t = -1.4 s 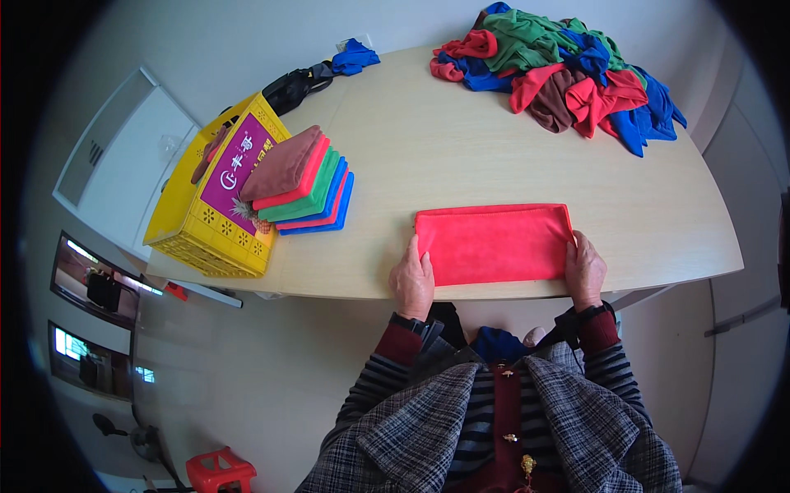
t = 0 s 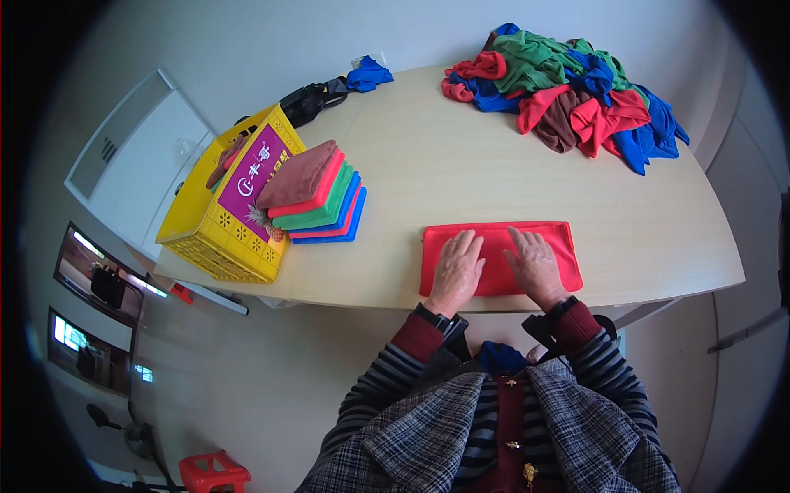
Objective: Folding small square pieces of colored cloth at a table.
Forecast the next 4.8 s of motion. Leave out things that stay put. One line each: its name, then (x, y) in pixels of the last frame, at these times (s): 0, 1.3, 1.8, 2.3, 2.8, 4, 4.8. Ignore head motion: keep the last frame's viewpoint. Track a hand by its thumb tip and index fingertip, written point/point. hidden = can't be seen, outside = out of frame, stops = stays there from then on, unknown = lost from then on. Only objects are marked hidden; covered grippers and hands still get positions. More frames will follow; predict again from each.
left hand: (480, 259)/(476, 235) (474, 261)/(458, 235) (455, 266)/(442, 240) unknown
right hand: (510, 254)/(513, 232) (541, 255)/(556, 231) (527, 257)/(542, 233) (534, 254)/(547, 230) stops

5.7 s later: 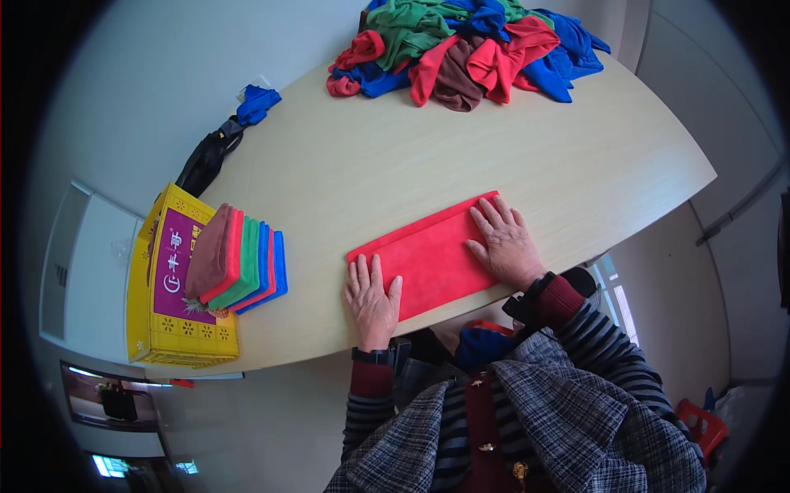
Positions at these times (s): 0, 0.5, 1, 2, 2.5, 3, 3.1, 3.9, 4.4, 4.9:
red cloth: (431, 259) (431, 259) (428, 263) (426, 272) (435, 267) (465, 239) (465, 240) (462, 250) stops
left hand: (400, 278)/(372, 255) (385, 277)/(357, 260) (376, 281)/(359, 285) (353, 283)/(353, 274) (383, 233)/(385, 229) (487, 219)/(478, 224) (489, 219)/(478, 226) (454, 272)/(440, 239) (459, 278)/(442, 245) (432, 235)/(421, 217)

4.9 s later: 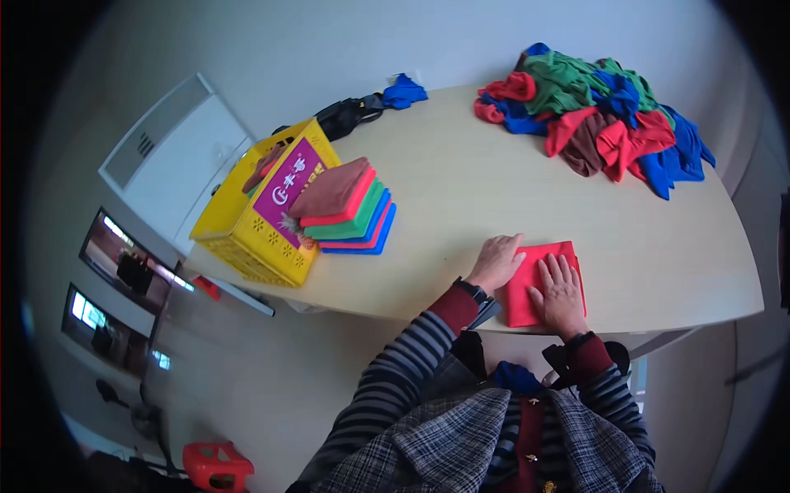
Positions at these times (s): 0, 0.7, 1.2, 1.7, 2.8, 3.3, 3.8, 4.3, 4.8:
left hand: (523, 258)/(519, 241) (516, 254)/(508, 253) (506, 246)/(500, 241) (536, 288)/(528, 263) (521, 336)/(521, 294) (521, 342)/(522, 300) (524, 335)/(520, 297) (531, 298)/(519, 261) (534, 328)/(528, 284)
right hand: (527, 290)/(540, 262) (530, 293)/(535, 263) (528, 289)/(532, 260) (529, 291)/(534, 262) (552, 274)/(559, 246) (514, 279)/(516, 254) (556, 268)/(564, 245) (534, 281)/(541, 254) (532, 283)/(539, 256)

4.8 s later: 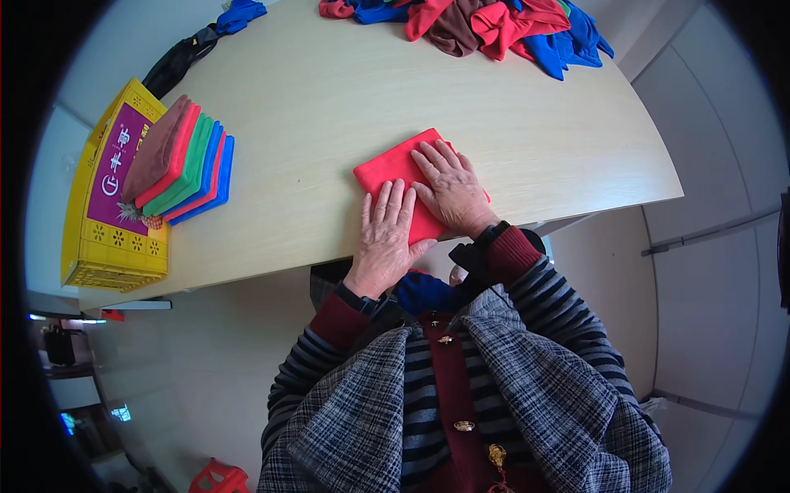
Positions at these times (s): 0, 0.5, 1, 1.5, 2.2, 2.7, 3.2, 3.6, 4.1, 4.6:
left hand: (432, 238)/(412, 186) (413, 239)/(409, 205) (400, 220)/(404, 192) (398, 228)/(404, 197) (395, 245)/(412, 214) (434, 239)/(440, 210) (424, 205)/(412, 170) (430, 208)/(410, 168) (442, 189)/(424, 150) (437, 190)/(413, 153)

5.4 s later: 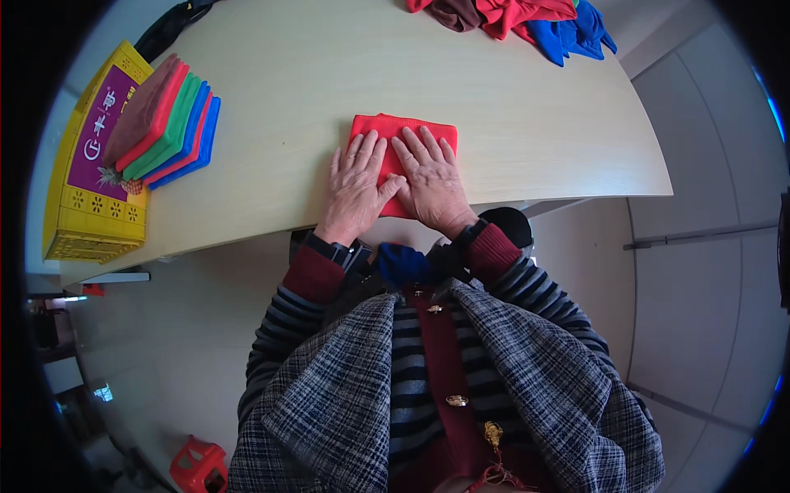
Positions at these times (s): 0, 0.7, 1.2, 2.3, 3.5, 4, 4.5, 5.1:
red cloth: (401, 166) (401, 169) (401, 169) (401, 169) (376, 164) stops

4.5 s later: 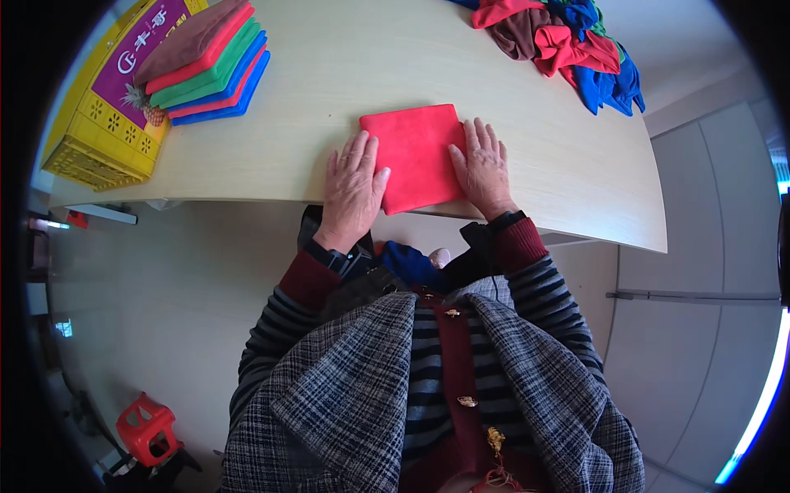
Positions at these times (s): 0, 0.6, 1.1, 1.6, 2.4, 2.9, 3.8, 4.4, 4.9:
left hand: (390, 175)/(375, 139) (409, 202)/(399, 158) (400, 196)/(396, 155) (411, 167)/(408, 130) (404, 165)/(402, 128) (412, 174)/(406, 134) (408, 213)/(411, 176) (428, 162)/(420, 130) (421, 161)/(405, 121)
right hand: (448, 149)/(466, 121) (412, 168)/(421, 132) (455, 167)/(467, 136) (412, 154)/(425, 123) (410, 155)/(421, 123) (411, 158)/(421, 127) (421, 162)/(427, 150) (414, 158)/(430, 125) (421, 160)/(440, 127)

